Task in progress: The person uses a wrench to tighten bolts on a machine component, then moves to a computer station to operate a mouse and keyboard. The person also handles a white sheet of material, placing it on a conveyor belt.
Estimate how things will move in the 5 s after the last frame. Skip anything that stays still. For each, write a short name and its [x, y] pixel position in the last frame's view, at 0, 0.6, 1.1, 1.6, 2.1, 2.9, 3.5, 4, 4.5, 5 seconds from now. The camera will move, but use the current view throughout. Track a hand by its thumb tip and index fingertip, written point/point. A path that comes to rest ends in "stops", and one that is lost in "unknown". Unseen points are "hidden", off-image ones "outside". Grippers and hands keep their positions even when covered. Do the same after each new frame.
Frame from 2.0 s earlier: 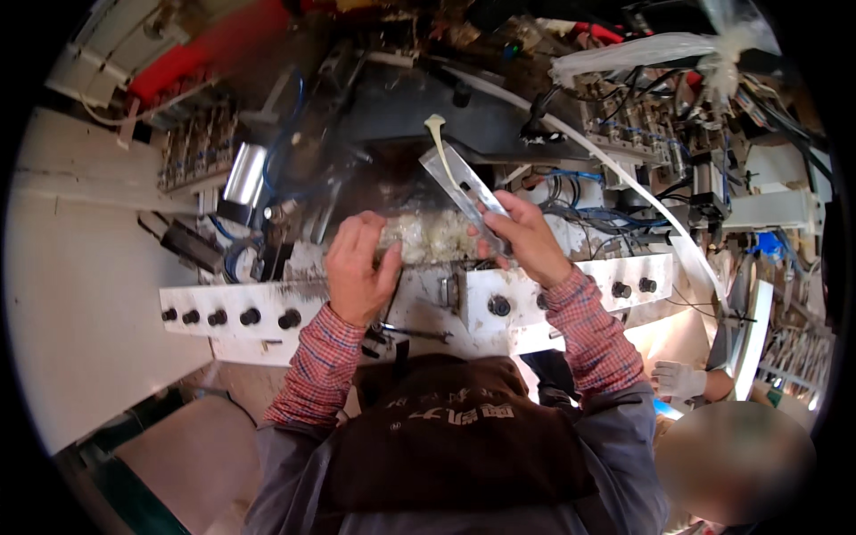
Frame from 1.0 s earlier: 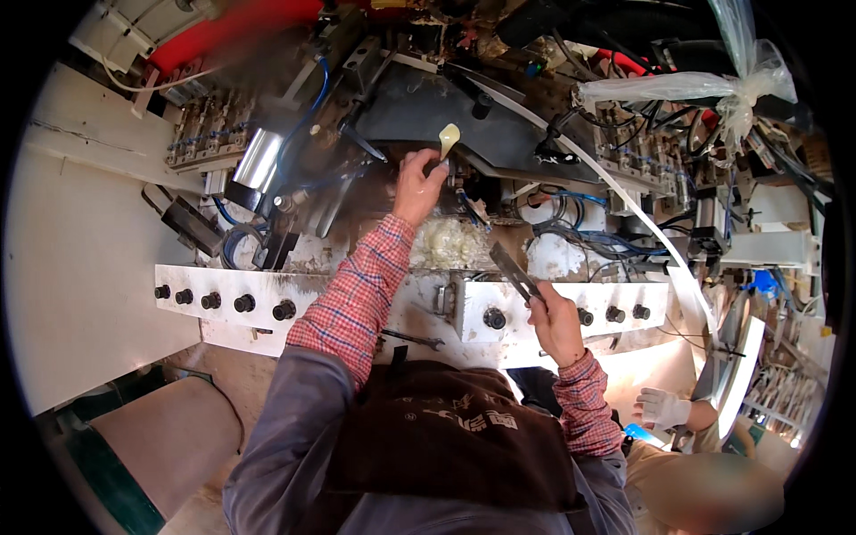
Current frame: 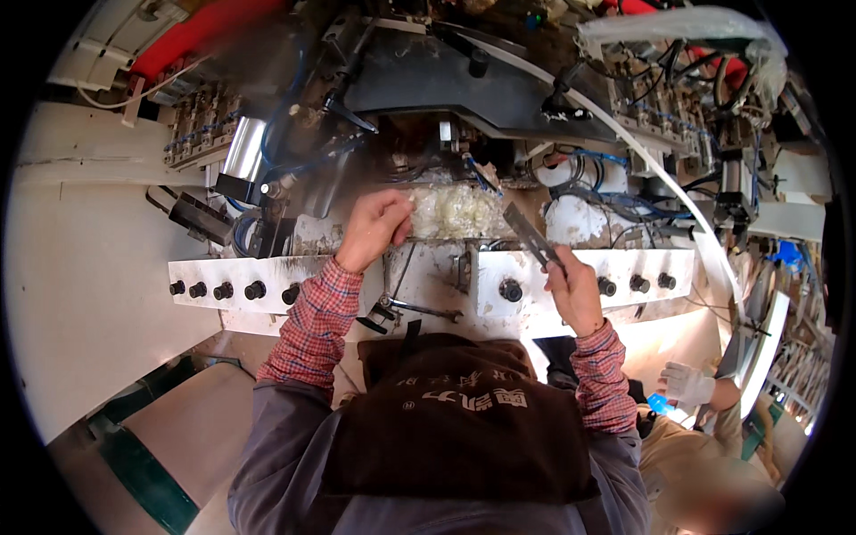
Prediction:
flat metal scraper blade: [531, 237] [547, 240] [565, 244] [574, 353] [572, 315] [561, 315] stops
left hand: [408, 204]/[412, 217] [383, 219]/[378, 218] [415, 216]/[401, 217] [336, 247]/[332, 239] [339, 236]/[334, 239] [363, 235]/[351, 238] stops
right hand: [553, 265]/[551, 260] [558, 272]/[556, 266] [573, 279]/[571, 276] [584, 361]/[580, 371] [564, 314]/[561, 312] [432, 317]/[434, 322] [376, 294]/[361, 299] [379, 296]/[364, 303] [367, 302]/[358, 308] [362, 308]/[368, 306]

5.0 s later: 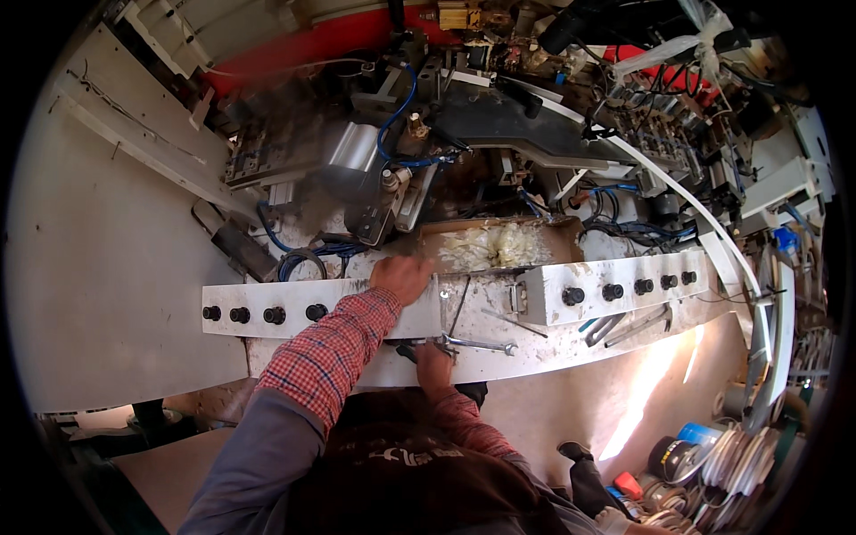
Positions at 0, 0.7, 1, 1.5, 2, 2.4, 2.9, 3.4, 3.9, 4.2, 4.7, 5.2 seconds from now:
left hand: [427, 266]/[416, 272] [429, 263]/[418, 269] [426, 258]/[411, 267] [409, 253]/[393, 261] [426, 263]/[411, 271] [433, 271]/[417, 278] [439, 280]/[426, 277] [437, 275]/[422, 271] [442, 281]/[429, 279] [439, 277]/[426, 277] stops
right hand: [413, 350]/[418, 349] [422, 367]/[418, 374] [462, 399]/[457, 405] [522, 344]/[517, 343] [555, 66]/[559, 71] [555, 74]/[559, 62] [569, 57]/[569, 51] [555, 52]/[562, 49] [558, 46]/[549, 52] [563, 44]/[553, 50] [567, 42]/[553, 45] [562, 41]/[548, 38]

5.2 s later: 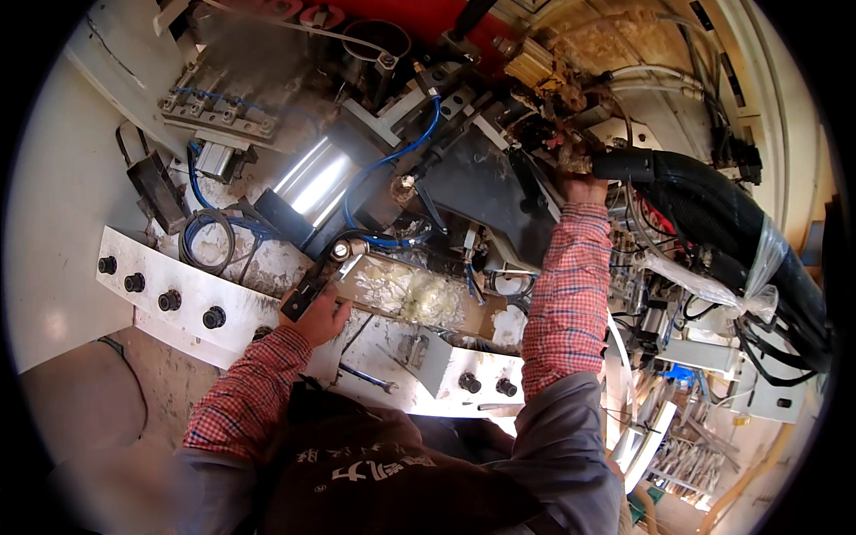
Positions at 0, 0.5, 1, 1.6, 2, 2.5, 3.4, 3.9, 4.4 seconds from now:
left hand: [346, 302]/[333, 290] [347, 302]/[335, 292] [351, 296]/[340, 293] [352, 300]/[334, 293] [348, 298]/[331, 292] [346, 295]/[325, 290] [340, 285]/[320, 285] [346, 282]/[327, 281] [338, 264]/[336, 256]
right hand: [601, 139]/[590, 127] [597, 159]/[587, 154] [473, 322]/[461, 333] [358, 366]/[356, 374] [371, 383]/[368, 388] [392, 388]/[388, 393] [441, 419]/[432, 423] [386, 471]/[379, 471] [369, 502]/[368, 500]

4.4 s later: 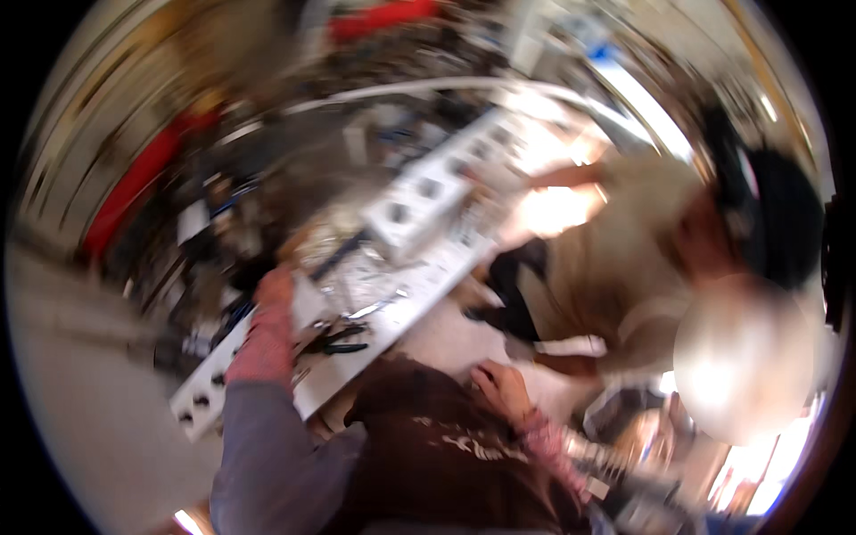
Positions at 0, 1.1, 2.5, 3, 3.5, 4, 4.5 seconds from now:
left hand: [285, 271]/[284, 272] [400, 346]/[392, 352] [700, 247]/[702, 247] [707, 220]/[709, 218] [725, 218]/[722, 219] [711, 200]/[710, 202] [683, 175]/[672, 169]
right hand: [474, 376]/[477, 377] [577, 368]/[583, 361] [697, 275]/[696, 260] [705, 250]/[703, 242] [718, 241]/[718, 235] [715, 222]/[711, 218] [697, 148]/[697, 143]

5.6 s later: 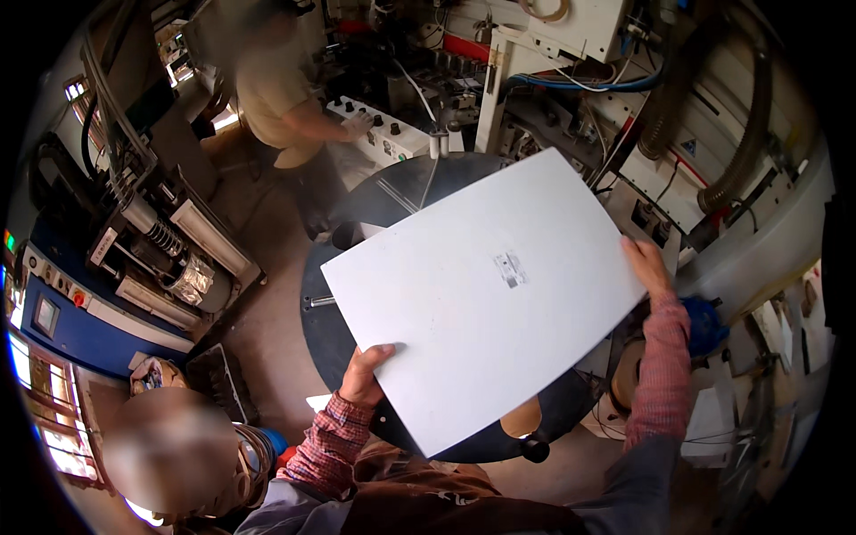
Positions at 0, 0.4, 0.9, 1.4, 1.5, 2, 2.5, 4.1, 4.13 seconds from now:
white panel with label: [484, 294] [541, 388] [605, 516] outside outside outside hidden hidden hidden
left hand: [390, 350]/[399, 326] [405, 364]/[436, 338] [650, 488]/[641, 471] [718, 520]/[707, 529] [718, 518]/[709, 522] unknown
right hand: [625, 242]/[626, 257] [649, 450]/[636, 446] outside outside outside outside outside unknown

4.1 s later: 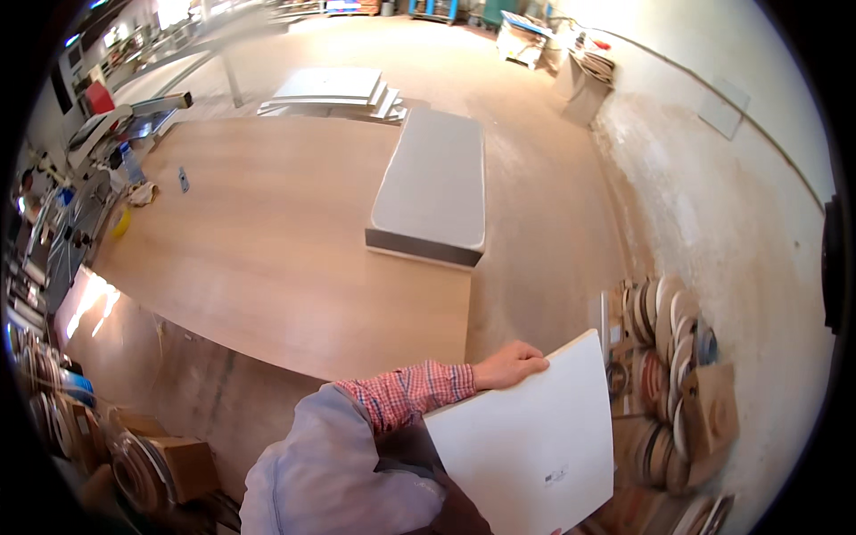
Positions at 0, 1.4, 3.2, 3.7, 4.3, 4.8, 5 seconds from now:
white panel with label: [532, 441] [568, 161] [392, 51] [323, 55] [243, 73] [196, 97] [182, 106]
left hand: [544, 362]/[538, 371] [545, 115]/[544, 125] [375, 42]/[378, 47] [306, 50]/[312, 55] [228, 67]/[232, 73] [167, 107]/[167, 115] [152, 124]/[149, 132]
right hand: [562, 501]/[548, 486] [617, 200]/[605, 205] [409, 48]/[406, 55] [341, 43]/[340, 51] [261, 64]/[259, 73] [220, 82]/[218, 91] [207, 87]/[205, 96]

